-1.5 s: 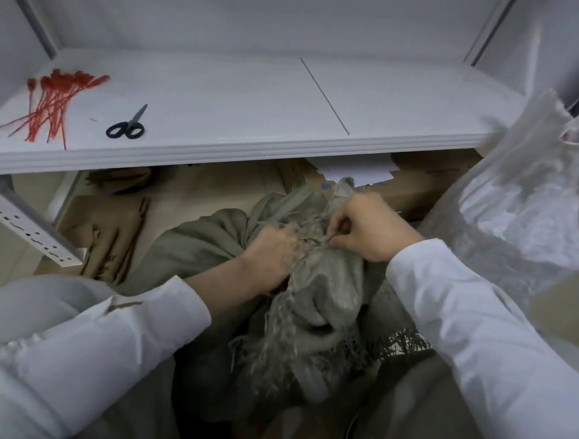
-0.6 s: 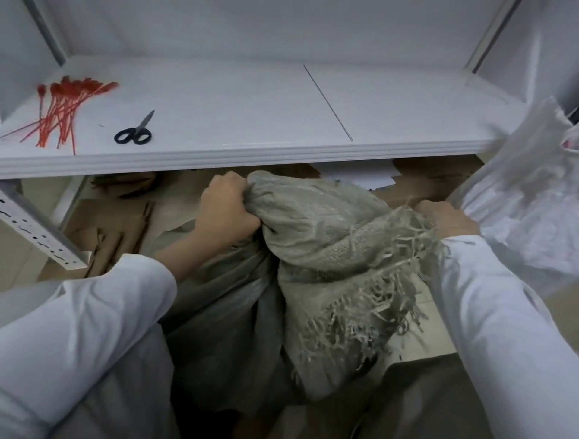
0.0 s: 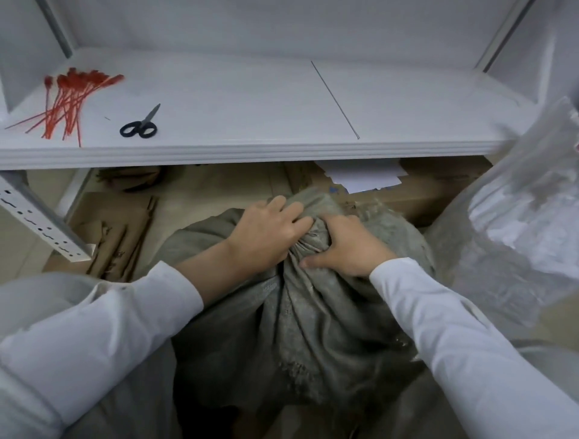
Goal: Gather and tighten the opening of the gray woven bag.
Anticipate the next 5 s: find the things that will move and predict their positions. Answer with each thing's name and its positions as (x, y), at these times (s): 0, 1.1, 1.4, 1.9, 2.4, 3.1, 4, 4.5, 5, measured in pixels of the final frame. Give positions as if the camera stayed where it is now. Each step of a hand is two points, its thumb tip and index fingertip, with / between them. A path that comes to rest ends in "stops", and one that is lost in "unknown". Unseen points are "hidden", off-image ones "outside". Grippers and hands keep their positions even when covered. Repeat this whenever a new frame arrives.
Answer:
gray woven bag: (289, 299) (281, 294) (282, 294) (283, 287) (289, 298) (270, 315) (272, 313) (268, 295) (265, 278)
left hand: (283, 235)/(293, 226) (281, 249)/(270, 267) (267, 258)/(262, 245) (249, 249)/(250, 236) (244, 233)/(248, 240) (255, 277)/(247, 236) (220, 260)/(219, 252) unknown
right hand: (299, 261)/(310, 224) (287, 258)/(283, 262) (272, 294)/(276, 261) (300, 237)/(307, 224) (272, 260)/(287, 259) (262, 265)/(241, 248) (258, 262)/(287, 240) unknown

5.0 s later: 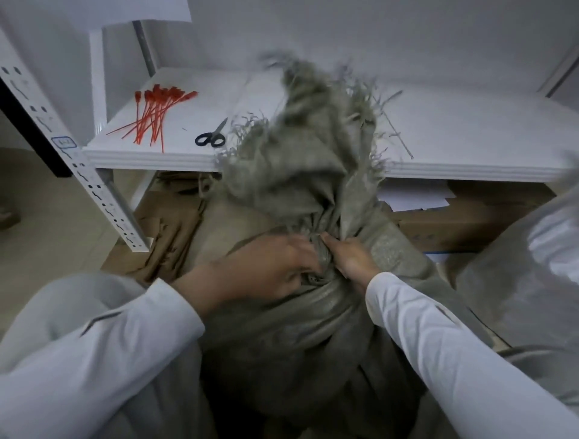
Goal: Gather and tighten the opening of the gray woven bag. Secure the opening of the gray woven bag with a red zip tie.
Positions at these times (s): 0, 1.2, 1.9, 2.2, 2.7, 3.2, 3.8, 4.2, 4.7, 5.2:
gray woven bag: (317, 285) (308, 314) (292, 300) (272, 282) (229, 263) (236, 270) (259, 270) (279, 290) (304, 310) (309, 305)
red zip tie: hidden hidden hidden hidden (151, 122) (159, 111) (191, 87) (227, 130) (307, 210) (331, 202)
left hand: (297, 276)/(314, 274) (268, 255)/(276, 213) (258, 226)/(274, 217) (242, 211)/(252, 203) (215, 209)/(224, 201) (219, 214)/(234, 200) (224, 217)/(242, 203) (237, 228)/(239, 225) (252, 239)/(251, 236) (267, 236)/(267, 222)
right hand: (320, 234)/(323, 248) (292, 255)/(293, 249) (272, 231)/(274, 213) (223, 157)/(222, 156) (163, 141)/(153, 134) (178, 133)/(172, 132) (233, 104)/(234, 106) (279, 135)/(282, 143) (369, 198)/(377, 205) (387, 174)/(385, 175)

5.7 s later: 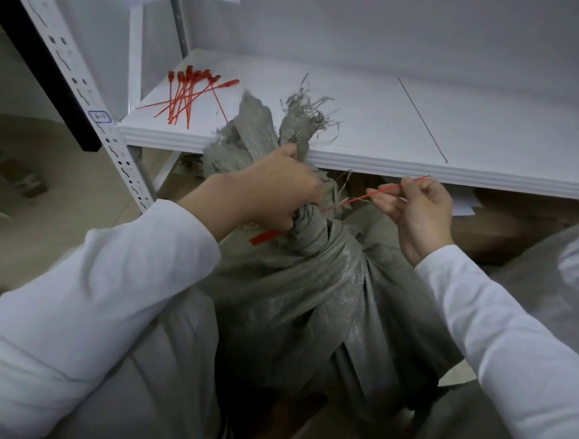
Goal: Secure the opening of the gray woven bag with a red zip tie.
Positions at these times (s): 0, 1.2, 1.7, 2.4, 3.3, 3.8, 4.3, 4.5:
gray woven bag: (326, 294) (330, 311) (324, 307) (328, 305) (327, 307) (330, 310) stops
red zip tie: (344, 203) (272, 284) (345, 215) (362, 217) (363, 233) (364, 234) (371, 236) (370, 234)
left hand: (291, 210)/(307, 212) (297, 223)/(303, 214) (291, 228)/(309, 221) (315, 249)/(337, 228) (350, 229)/(354, 235) (352, 230)/(353, 231) (356, 232)/(356, 233) (357, 234)/(356, 238)
right hand: (406, 178)/(403, 184) (293, 273)/(284, 260) (340, 211)/(326, 220) (354, 221)/(342, 219) (359, 231)/(351, 239) (358, 231)/(344, 231) (369, 231)/(358, 235) (367, 228)/(365, 243)

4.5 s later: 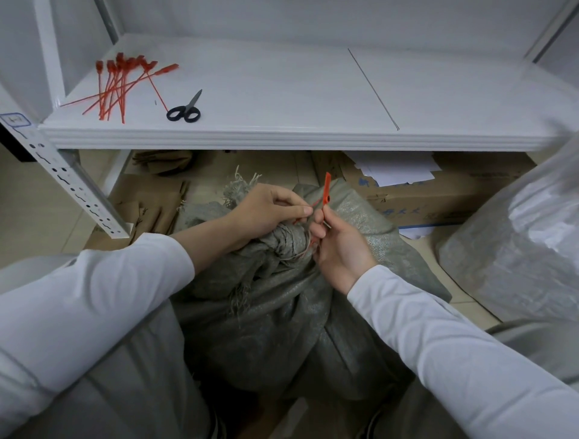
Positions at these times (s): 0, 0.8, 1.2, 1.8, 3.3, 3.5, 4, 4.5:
red zip tie: (324, 210) (319, 211) (314, 214) (318, 213) (310, 228) (312, 231) (315, 237) (313, 241)
left hand: (310, 212)/(310, 217) (312, 216)/(305, 222) (309, 218)/(306, 222) (308, 223)/(306, 219) (303, 229)/(300, 224) (305, 231)/(302, 225) (316, 234)/(313, 204) (320, 245)/(321, 224)
right hand: (322, 205)/(319, 220) (318, 211)/(328, 228) (315, 217)/(328, 232) (318, 216)/(325, 227) (311, 220)/(311, 218) (315, 212)/(317, 221) (317, 224)/(322, 233) (316, 226)/(319, 236)

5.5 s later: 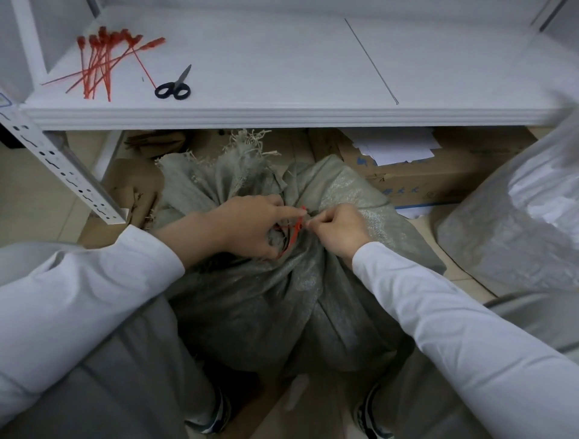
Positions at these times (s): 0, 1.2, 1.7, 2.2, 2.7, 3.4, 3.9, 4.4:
red zip tie: (295, 234) (290, 227) (301, 226) (299, 234) (290, 235) (282, 231) (281, 229) (283, 223)
left hand: (281, 246)/(311, 203) (287, 239)/(302, 216) (299, 237)/(317, 215) (298, 243)/(311, 228) (290, 246)/(293, 239) (282, 244)/(291, 227) (263, 255)/(275, 224) (258, 243)/(281, 222)
right hand: (310, 222)/(307, 230) (293, 230)/(298, 235) (305, 227)/(312, 232) (303, 241)/(308, 242) (294, 241)/(303, 245) (301, 238)/(306, 248) (304, 227)/(302, 242) (289, 229)/(292, 239)

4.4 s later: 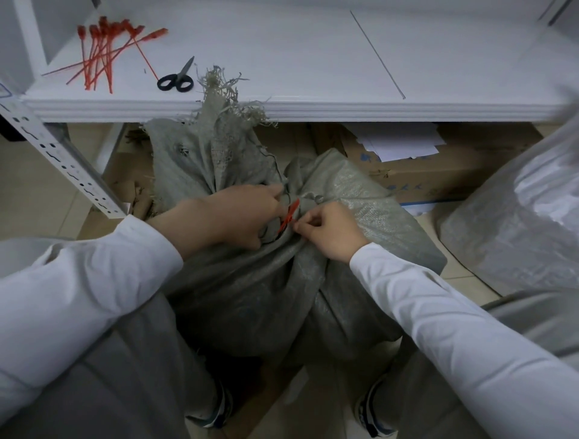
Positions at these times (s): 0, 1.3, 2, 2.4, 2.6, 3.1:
left hand: (262, 238)/(285, 218) (271, 242)/(271, 222) (290, 220)/(278, 226) (285, 212)/(275, 221) (283, 212)/(273, 220) (291, 217)/(277, 226)
right hand: (293, 225)/(296, 235) (291, 220)/(297, 237) (289, 235)/(301, 242) (292, 227)/(307, 237) (295, 226)/(307, 244) (291, 230)/(291, 240)

